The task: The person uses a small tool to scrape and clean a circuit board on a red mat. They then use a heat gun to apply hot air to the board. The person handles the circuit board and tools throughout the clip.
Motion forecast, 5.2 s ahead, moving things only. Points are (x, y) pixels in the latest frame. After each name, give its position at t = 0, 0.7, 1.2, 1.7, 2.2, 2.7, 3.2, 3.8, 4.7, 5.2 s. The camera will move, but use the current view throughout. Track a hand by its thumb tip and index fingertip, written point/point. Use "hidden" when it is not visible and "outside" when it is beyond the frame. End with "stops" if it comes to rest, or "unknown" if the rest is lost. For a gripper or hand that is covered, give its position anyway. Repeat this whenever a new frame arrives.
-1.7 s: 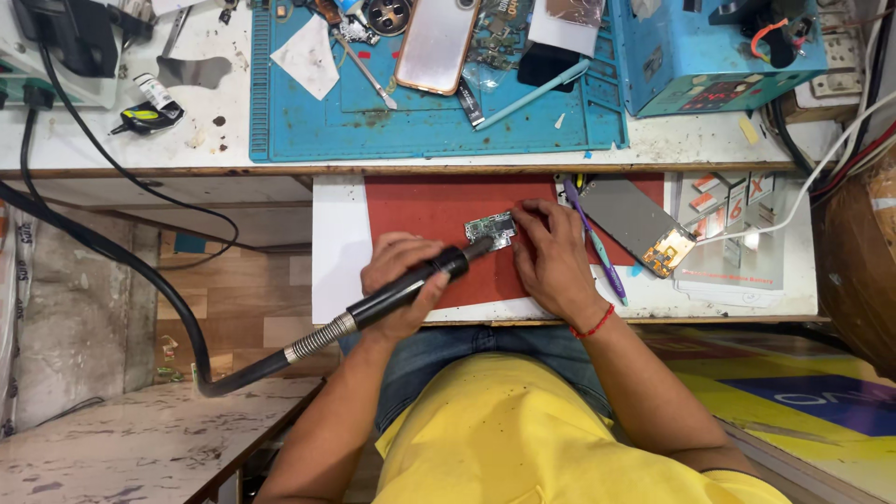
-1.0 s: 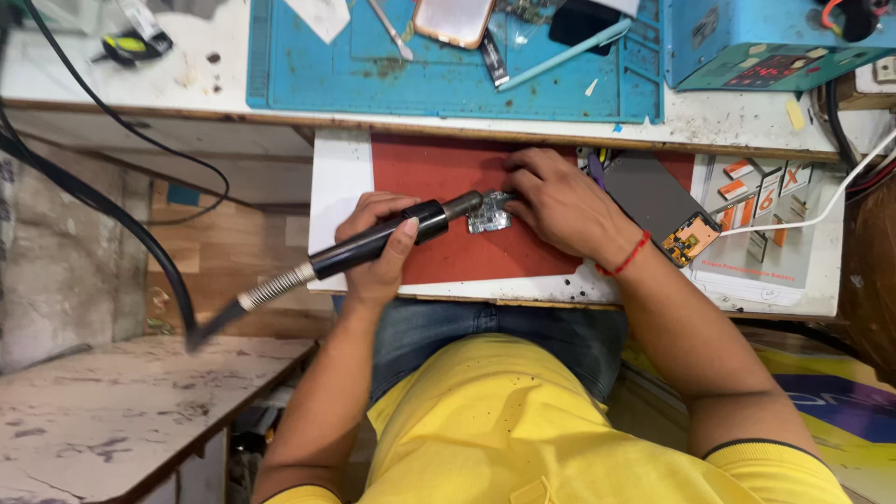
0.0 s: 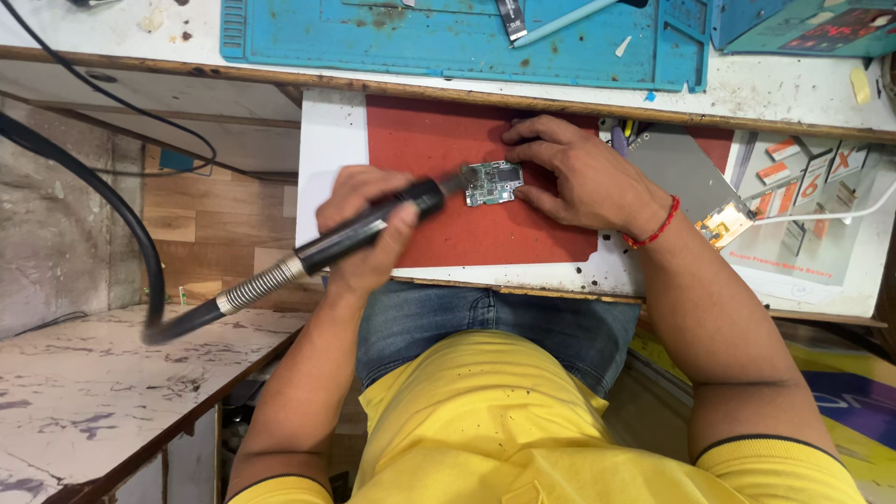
black hot air gun: (370, 225) (375, 220) (357, 212) (356, 213) (364, 220) (361, 206) (368, 218) (373, 223) (383, 232) (376, 224)
left hand: (415, 207)/(407, 189) (422, 204)/(410, 182) (395, 190)/(391, 174) (396, 192)/(394, 178) (410, 202)/(407, 187) (404, 186)/(396, 167) (418, 200)/(411, 180) (417, 208)/(409, 184) (431, 223)/(421, 192) (424, 210)/(413, 185)

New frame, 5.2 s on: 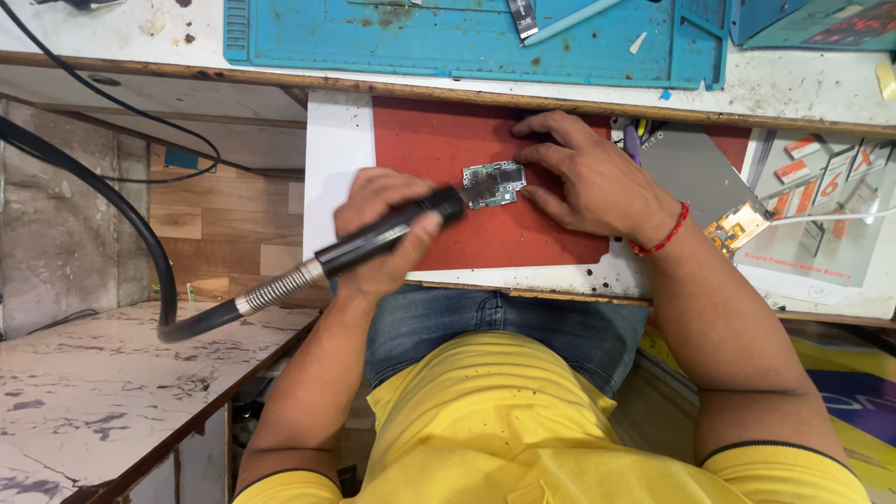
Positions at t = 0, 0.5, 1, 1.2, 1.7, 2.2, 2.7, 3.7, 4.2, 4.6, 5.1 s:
black hot air gun: (389, 232) (373, 222) (387, 228) (381, 223) (402, 238) (374, 238) (364, 214) (363, 218) (366, 227) (356, 218) (352, 221)
left hand: (438, 218)/(426, 193) (416, 202)/(410, 183) (434, 218)/(425, 195) (430, 209)/(421, 184) (455, 229)/(445, 201) (418, 218)/(414, 199) (397, 186)/(391, 174) (396, 191)/(400, 180) (407, 206)/(402, 187) (395, 193)/(392, 177) (390, 197)/(393, 187)
right hand: (531, 194)/(519, 156) (533, 195)/(521, 159) (535, 195)/(525, 159) (536, 195)/(526, 159) (534, 194)/(522, 158) (541, 191)/(529, 157) (524, 209)/(507, 163) (522, 207)/(500, 163) (528, 203)/(504, 155) (529, 191)/(507, 155) (525, 194)/(513, 158)

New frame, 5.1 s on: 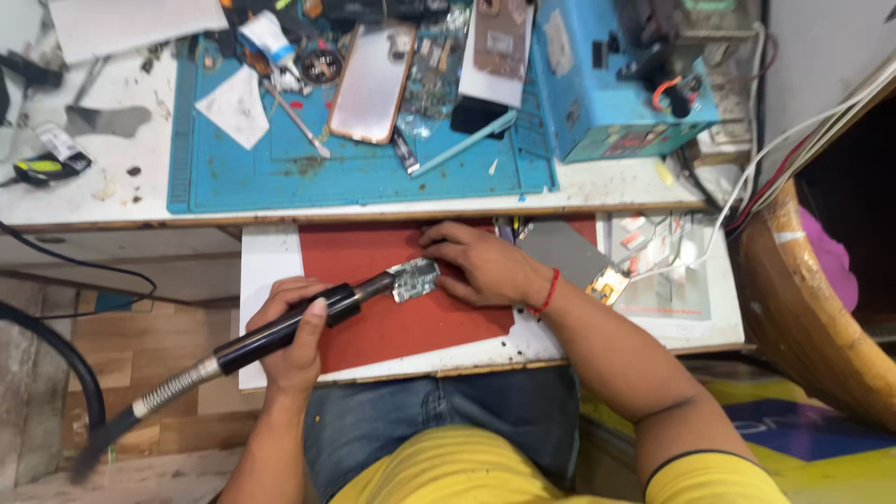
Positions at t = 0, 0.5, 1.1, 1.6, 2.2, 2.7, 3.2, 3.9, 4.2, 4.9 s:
black hot air gun: (288, 330) (295, 327) (292, 341) (302, 335) (304, 334) (295, 338) (294, 336) (308, 344) (302, 336) (302, 337)
small green circuit board: (413, 279) (418, 282) (406, 280) (401, 277) stops
left hand: (323, 304)/(326, 295) (324, 303)/(327, 293) (325, 311)/(321, 298) (345, 313)/(337, 294) (342, 309)/(330, 294) (330, 314)/(319, 298) (329, 310)/(321, 296) (346, 324)/(337, 303) (340, 313)/(329, 297) (343, 315)/(331, 296)
right hand: (441, 286)/(426, 258) (437, 288)/(420, 261) (434, 283)/(419, 256) (429, 283)/(415, 254) (429, 287)/(414, 258) (425, 288)/(412, 261) (426, 289)/(414, 260) (425, 283)/(411, 254) stops

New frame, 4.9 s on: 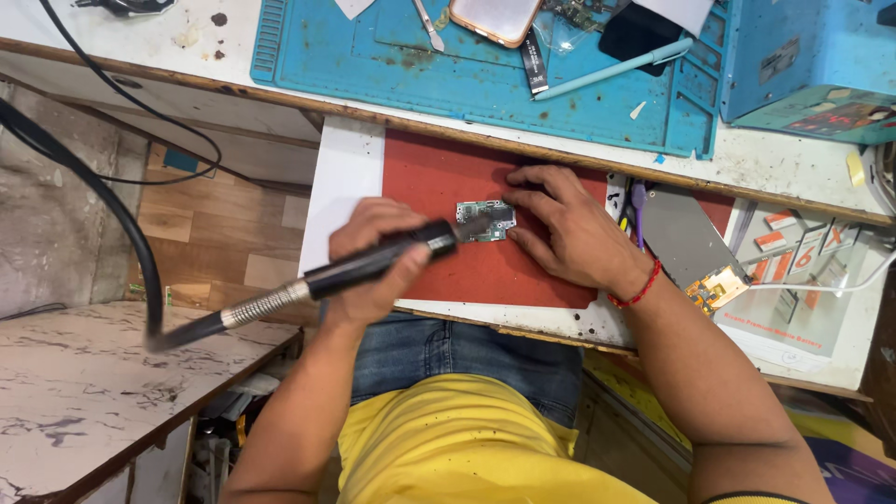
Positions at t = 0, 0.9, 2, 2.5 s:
black hot air gun: (381, 260) (363, 252) (387, 269) (381, 265)
left hand: (429, 249)/(420, 224) (397, 226)/(392, 210) (433, 258)/(426, 233) (428, 255)/(422, 229)

